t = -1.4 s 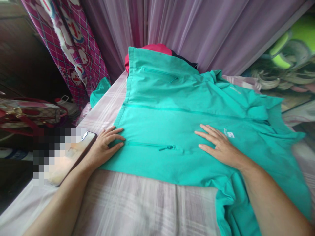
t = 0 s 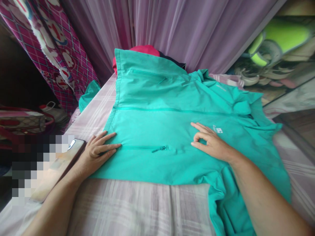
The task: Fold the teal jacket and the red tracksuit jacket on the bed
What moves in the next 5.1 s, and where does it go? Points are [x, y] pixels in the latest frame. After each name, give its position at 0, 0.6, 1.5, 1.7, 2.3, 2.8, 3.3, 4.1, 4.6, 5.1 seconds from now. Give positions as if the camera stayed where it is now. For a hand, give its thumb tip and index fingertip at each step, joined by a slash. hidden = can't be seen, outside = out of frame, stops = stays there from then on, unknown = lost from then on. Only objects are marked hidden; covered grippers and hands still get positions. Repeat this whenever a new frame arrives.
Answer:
left hand: [115, 150]/[120, 145] [111, 151]/[117, 144] [111, 151]/[116, 144] [111, 152]/[117, 144] [112, 152]/[118, 144] [110, 154]/[117, 146] [114, 154]/[119, 144] [117, 152]/[119, 143] [137, 154]/[139, 141] [129, 154]/[129, 136]
right hand: [191, 143]/[195, 144] [190, 142]/[194, 144] [190, 142]/[193, 142] [190, 142]/[192, 142] [190, 142]/[192, 142] [190, 142]/[192, 142] [189, 139]/[193, 142] [190, 138]/[193, 141] [170, 152]/[164, 147] [172, 151]/[169, 151]

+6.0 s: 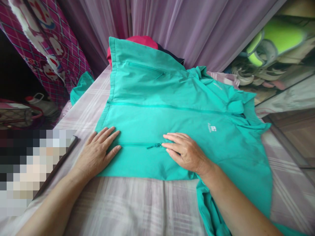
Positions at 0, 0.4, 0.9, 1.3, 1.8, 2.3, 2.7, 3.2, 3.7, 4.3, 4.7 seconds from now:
right hand: [168, 148]/[161, 147] [167, 150]/[160, 144] [169, 147]/[164, 148] [170, 145]/[169, 149] [169, 145]/[169, 149] [169, 145]/[169, 149] [169, 145]/[169, 149] [169, 145]/[169, 149] [168, 147]/[164, 145] [167, 150]/[160, 145] [166, 150]/[159, 148]

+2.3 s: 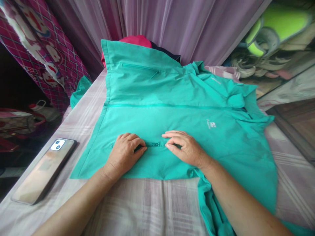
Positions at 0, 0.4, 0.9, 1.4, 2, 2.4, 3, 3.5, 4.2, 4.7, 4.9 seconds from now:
left hand: [146, 147]/[144, 148] [144, 146]/[142, 147] [142, 145]/[140, 148] [142, 147]/[138, 143] [134, 137]/[135, 133] [134, 138]/[135, 133] [134, 138]/[135, 133] [140, 147]/[139, 142] [147, 154]/[152, 147] stops
right hand: [167, 144]/[167, 148] [167, 144]/[167, 148] [167, 144]/[167, 148] [166, 146]/[161, 145] [165, 149]/[157, 145] [164, 150]/[157, 147] [164, 149]/[158, 146] stops

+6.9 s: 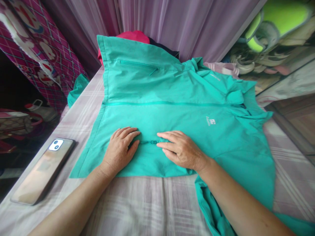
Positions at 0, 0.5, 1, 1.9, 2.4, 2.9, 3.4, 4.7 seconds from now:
left hand: [139, 141]/[141, 133] [140, 142]/[140, 129] [123, 132]/[121, 120] [123, 132]/[121, 120] [123, 131]/[120, 119] [124, 131]/[121, 119] [122, 130]/[120, 120] [113, 154]/[109, 139]
right hand: [164, 147]/[157, 147] [168, 139]/[162, 138] [168, 137]/[166, 126] [210, 117]/[216, 113] [211, 117]/[216, 112] [190, 154]/[188, 148] [198, 164]/[202, 173] [215, 150]/[216, 136]

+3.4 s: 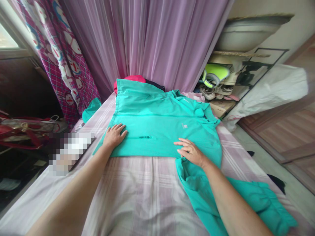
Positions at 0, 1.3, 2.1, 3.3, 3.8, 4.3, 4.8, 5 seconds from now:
left hand: [126, 131]/[125, 126] [120, 144]/[117, 136] [118, 146]/[117, 138] [112, 141]/[111, 136] [112, 143]/[112, 137] [114, 143]/[113, 137] [114, 142]/[113, 137] [119, 145]/[120, 140]
right hand: [176, 151]/[180, 159] [187, 143]/[189, 136] [187, 129]/[190, 123] [216, 129]/[218, 130] [199, 129]/[204, 126] [204, 130]/[209, 129] [186, 135]/[189, 128] [172, 146]/[171, 136]

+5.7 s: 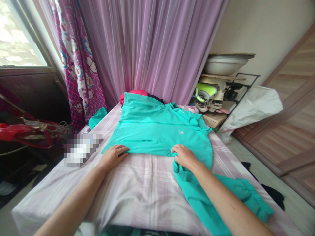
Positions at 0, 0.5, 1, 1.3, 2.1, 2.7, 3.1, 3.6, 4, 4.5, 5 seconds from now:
left hand: [129, 153]/[130, 150] [127, 154]/[127, 154] [125, 152]/[126, 150] [150, 148]/[149, 140] [139, 152]/[134, 141] [117, 148]/[113, 140] [117, 148]/[111, 141] stops
right hand: [178, 157]/[171, 155] [174, 154]/[172, 156] [152, 152]/[152, 142] stops

